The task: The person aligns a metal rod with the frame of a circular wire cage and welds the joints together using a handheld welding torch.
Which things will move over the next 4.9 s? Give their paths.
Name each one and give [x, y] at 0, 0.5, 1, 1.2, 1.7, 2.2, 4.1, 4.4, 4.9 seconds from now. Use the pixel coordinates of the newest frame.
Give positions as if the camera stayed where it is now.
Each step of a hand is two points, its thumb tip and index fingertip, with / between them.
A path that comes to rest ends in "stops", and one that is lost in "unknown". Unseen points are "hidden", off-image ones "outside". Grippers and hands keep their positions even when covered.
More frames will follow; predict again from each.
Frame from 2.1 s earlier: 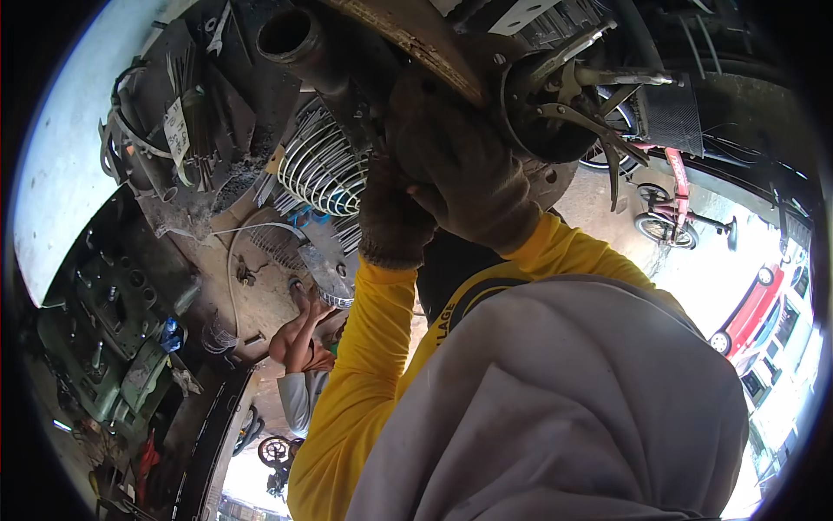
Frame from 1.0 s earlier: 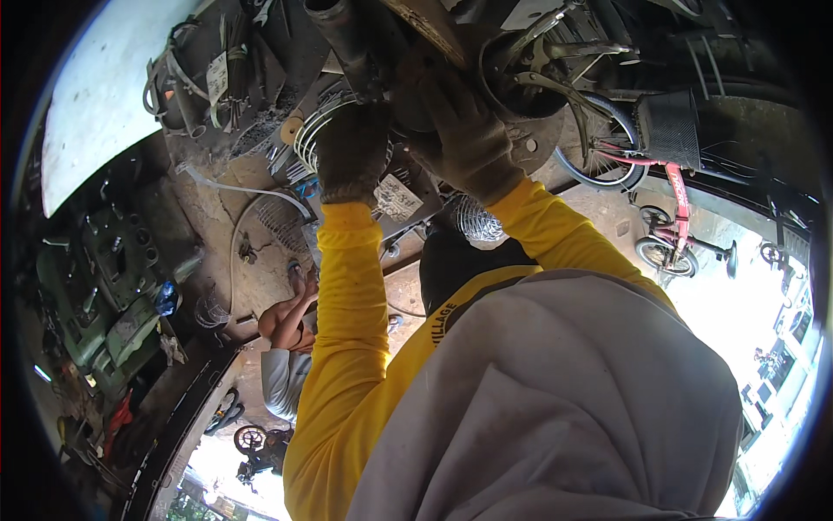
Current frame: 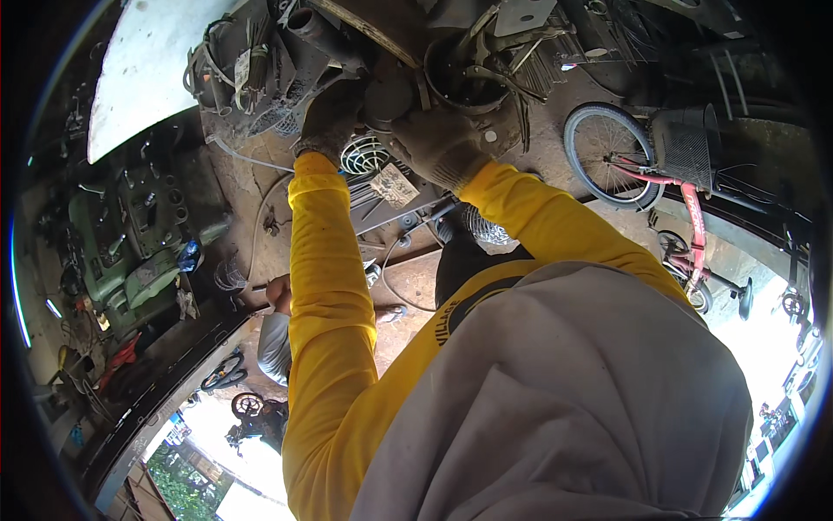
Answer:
left hand: [361, 86]/[366, 83] [356, 100]/[355, 83] [368, 113]/[368, 97] [368, 110]/[367, 94] [372, 116]/[366, 110] [367, 111]/[368, 102] [348, 99]/[356, 98] [351, 86]/[361, 87] [371, 88]/[373, 88]
right hand: [403, 143]/[408, 135] [393, 140]/[408, 138] [399, 136]/[399, 134] [400, 138]/[401, 137] [404, 142]/[395, 132] [405, 148]/[395, 139] [444, 175]/[438, 156] [398, 136]/[395, 127] [390, 133]/[389, 125]

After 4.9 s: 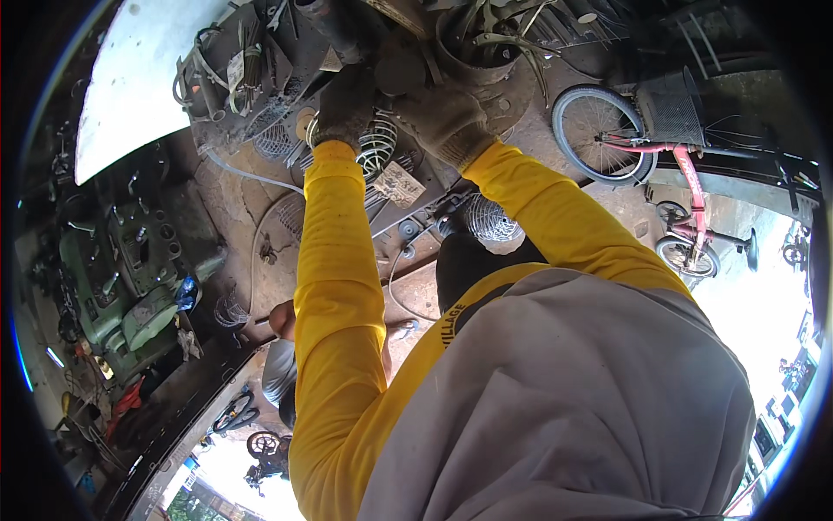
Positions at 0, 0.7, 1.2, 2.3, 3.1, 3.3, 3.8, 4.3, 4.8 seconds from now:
curved metal rod: [389, 107] [399, 103] [408, 141] [391, 110] [391, 172] [432, 105] outside outside outside
left hand: [373, 74]/[373, 76] [385, 101]/[380, 83] [347, 125]/[358, 117] [380, 92]/[376, 82] [291, 129]/[311, 116] [291, 132]/[341, 116] [430, 119]/[440, 97] [278, 143]/[405, 50] [418, 155]/[410, 84]
right hand: [399, 114]/[396, 107] [405, 120]/[408, 109] [438, 124]/[431, 119] [403, 118]/[392, 110] [433, 120]/[424, 72] [483, 95]/[474, 56] [615, 17]/outside [613, 19]/outside [602, 41]/outside

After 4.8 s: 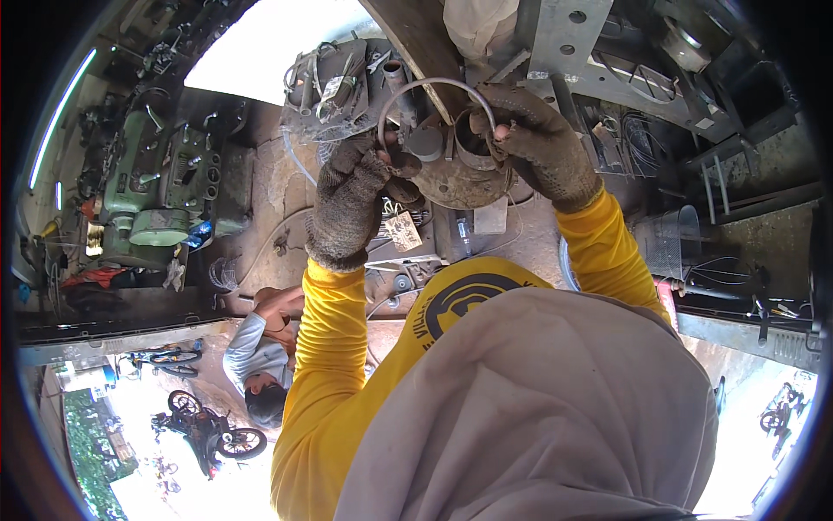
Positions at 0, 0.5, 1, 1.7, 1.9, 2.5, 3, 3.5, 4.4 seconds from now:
curved metal rod: [435, 79] [438, 86] [431, 119] [428, 150] [428, 181] [430, 223] [425, 198] [418, 165] [409, 169]
left hand: [379, 162]/[395, 136] [381, 166]/[398, 145] [370, 172]/[393, 153] [379, 194]/[391, 174] [384, 194]/[399, 181] [405, 212]/[415, 206] [401, 169]/[410, 173] [407, 142]/[411, 144] [397, 139]/[403, 136]
right hand: [500, 132]/[481, 90] [518, 112]/[480, 97] [483, 167]/[466, 147] [471, 180]/[458, 173] [453, 196]/[448, 196] [450, 204]/[443, 209] [435, 215]/[437, 211] [420, 178]/[423, 169] [421, 177]/[418, 167]

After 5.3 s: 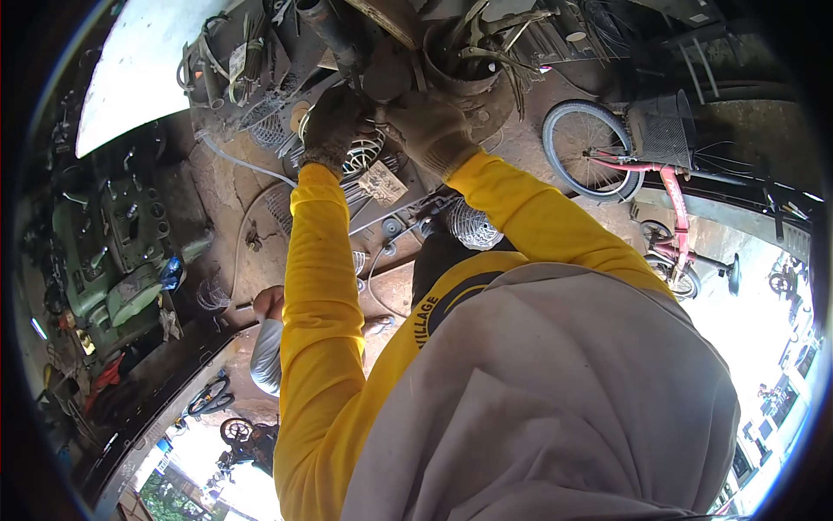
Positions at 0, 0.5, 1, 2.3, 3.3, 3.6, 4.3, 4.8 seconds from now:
curved metal rod: [375, 115] [384, 108] [393, 113] [391, 115] [389, 111] hidden hidden hidden
left hand: [357, 93]/[365, 95] [364, 102]/[367, 98] [360, 96]/[365, 95] [366, 100]/[372, 99] [366, 117]/[380, 95] [361, 114]/[375, 95] [354, 115]/[374, 96] [363, 112]/[369, 97]
right hand: [396, 125]/[392, 114] [397, 126]/[392, 112] [428, 149]/[419, 130] [395, 118]/[380, 69] [397, 115]/[386, 72] [387, 118]/[384, 74] [381, 118]/[382, 73] [381, 114]/[381, 68]

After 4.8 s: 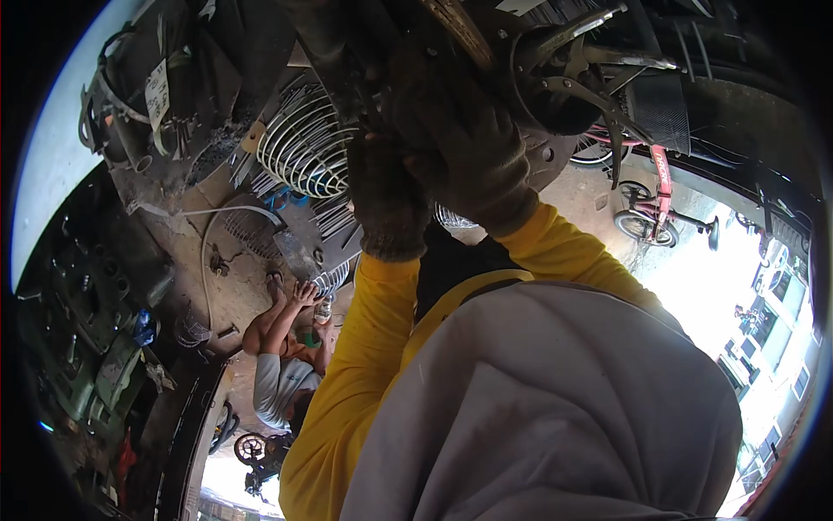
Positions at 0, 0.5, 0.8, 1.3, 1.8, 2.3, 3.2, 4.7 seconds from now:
curved metal rod: hidden [414, 136] [408, 136] [569, 274] [722, 411] [794, 364] [793, 348] [397, 144]
left hand: [378, 150]/[381, 125] [375, 129]/[364, 124] [360, 125]/[360, 122] [474, 365]/[454, 280] unknown
right hand: [410, 154]/[416, 91] [508, 237]/[540, 184] [546, 233]/[559, 188] [624, 273]/[611, 212] [799, 316]/[808, 280] [788, 330]/[776, 299] [757, 300]/[721, 289] [428, 164]/[417, 147]

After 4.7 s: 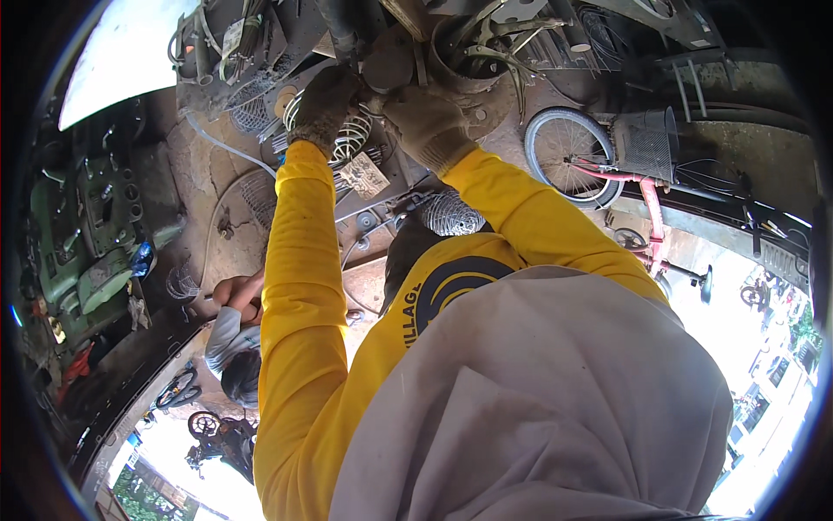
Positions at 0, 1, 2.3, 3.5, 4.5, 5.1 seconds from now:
curved metal rod: [374, 102] [374, 98] [388, 131] [376, 93] outside outside
left hand: [355, 78]/[359, 76] [354, 100]/[358, 88] [357, 101]/[361, 96] [358, 72]/[361, 71] [393, 137]/[398, 104] [239, 221]/[355, 99]
right hand: [392, 118]/[387, 107] [381, 117]/[382, 107] [407, 136]/[410, 123] [381, 115]/[383, 104] [610, 38]/outside [574, 75]/outside

